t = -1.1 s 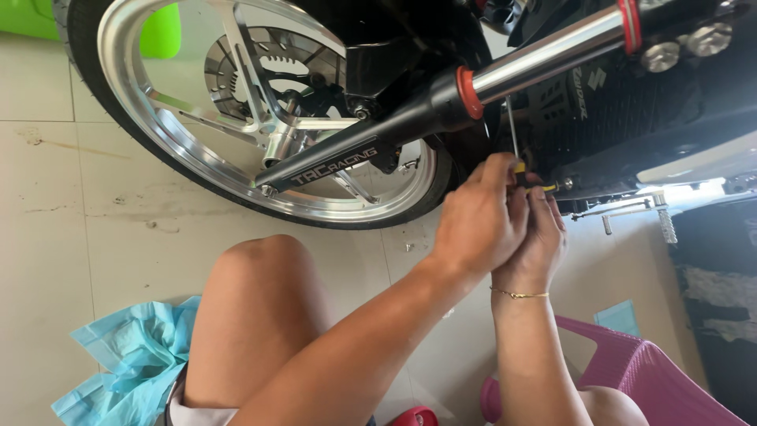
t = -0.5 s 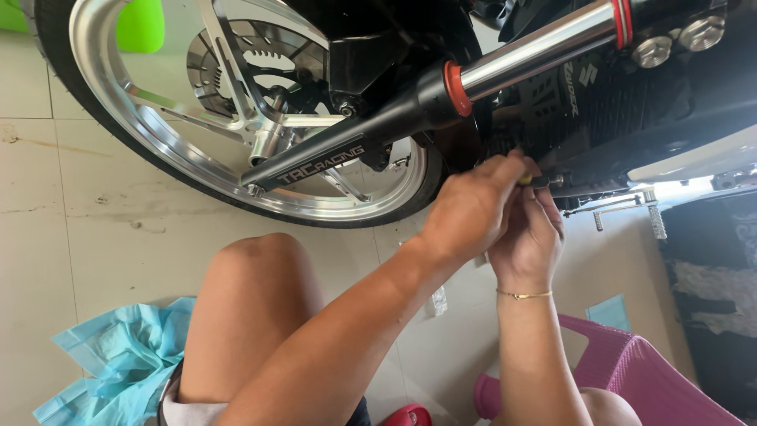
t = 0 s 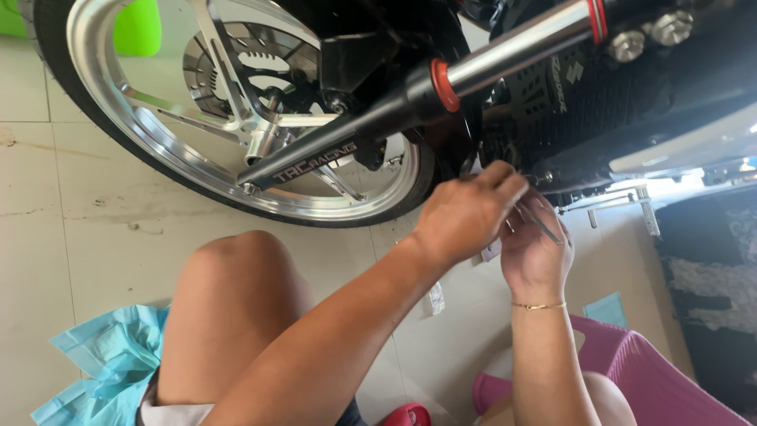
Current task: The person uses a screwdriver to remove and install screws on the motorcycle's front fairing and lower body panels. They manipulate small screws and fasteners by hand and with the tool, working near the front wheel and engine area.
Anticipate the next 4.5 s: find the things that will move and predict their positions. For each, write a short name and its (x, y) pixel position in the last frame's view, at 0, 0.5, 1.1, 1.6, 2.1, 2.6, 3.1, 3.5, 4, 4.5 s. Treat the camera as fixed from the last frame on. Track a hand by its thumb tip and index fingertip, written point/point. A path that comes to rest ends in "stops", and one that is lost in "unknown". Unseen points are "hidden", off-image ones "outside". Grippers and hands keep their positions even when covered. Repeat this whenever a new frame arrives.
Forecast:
screwdriver with yellow and black handle: (529, 213) (507, 152) (531, 164) (531, 176) (538, 168) (522, 158) (537, 153) (550, 148) (568, 143) (577, 146)
left hand: (499, 210)/(513, 188) (494, 176)/(504, 171) (549, 189)/(539, 151) (557, 184)/(540, 154) (561, 178)/(544, 148) (565, 158)/(536, 126) (562, 141)/(539, 123) (576, 133)/(560, 125) (562, 123)/(554, 145) (563, 124)/(557, 134)
right hand: (540, 203)/(524, 184) (526, 170)/(582, 176) (548, 178)/(578, 179) (527, 219)/(600, 191) (551, 233)/(618, 202) (573, 230)/(612, 192) (570, 225)/(573, 186) (594, 204)/(593, 172) (569, 182)/(572, 133) (565, 174)/(563, 131)

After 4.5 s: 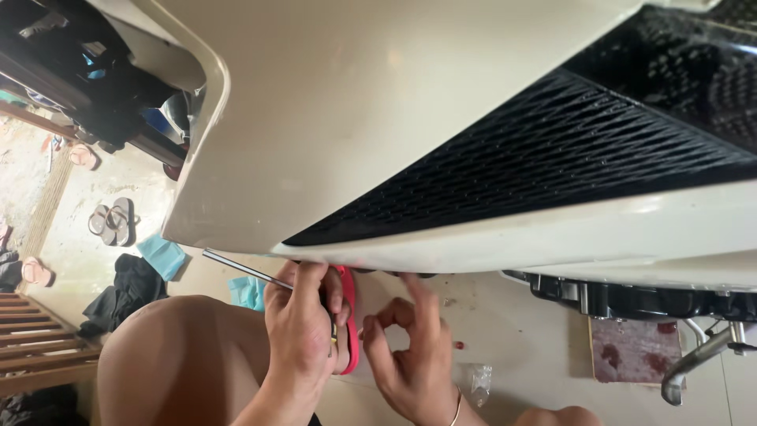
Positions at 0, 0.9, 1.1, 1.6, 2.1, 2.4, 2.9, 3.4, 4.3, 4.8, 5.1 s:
screwdriver with yellow and black handle: (284, 286) (286, 262) (283, 272) (279, 289) (294, 290) (306, 273) (316, 265) (327, 257) (308, 253) (295, 250) (280, 269)
left hand: (316, 255)/(333, 265) (362, 285)/(361, 260) (370, 287)/(369, 266) (372, 293)/(372, 266) (367, 296)/(374, 271) (361, 276)/(368, 259) (330, 263)/(339, 249) (327, 214)/(346, 227) (352, 242)/(367, 267) (304, 270)/(317, 280) (312, 272)/(321, 280)
right hand: (371, 324)/(408, 266) (428, 320)/(432, 294) (428, 317)/(430, 296) (438, 303)/(437, 290) (434, 298)/(433, 292) (419, 314)/(436, 283) (377, 320)/(384, 302) (321, 345)/(342, 320) (318, 379)/(354, 371) (276, 365)/(311, 359) (281, 352)/(305, 361)

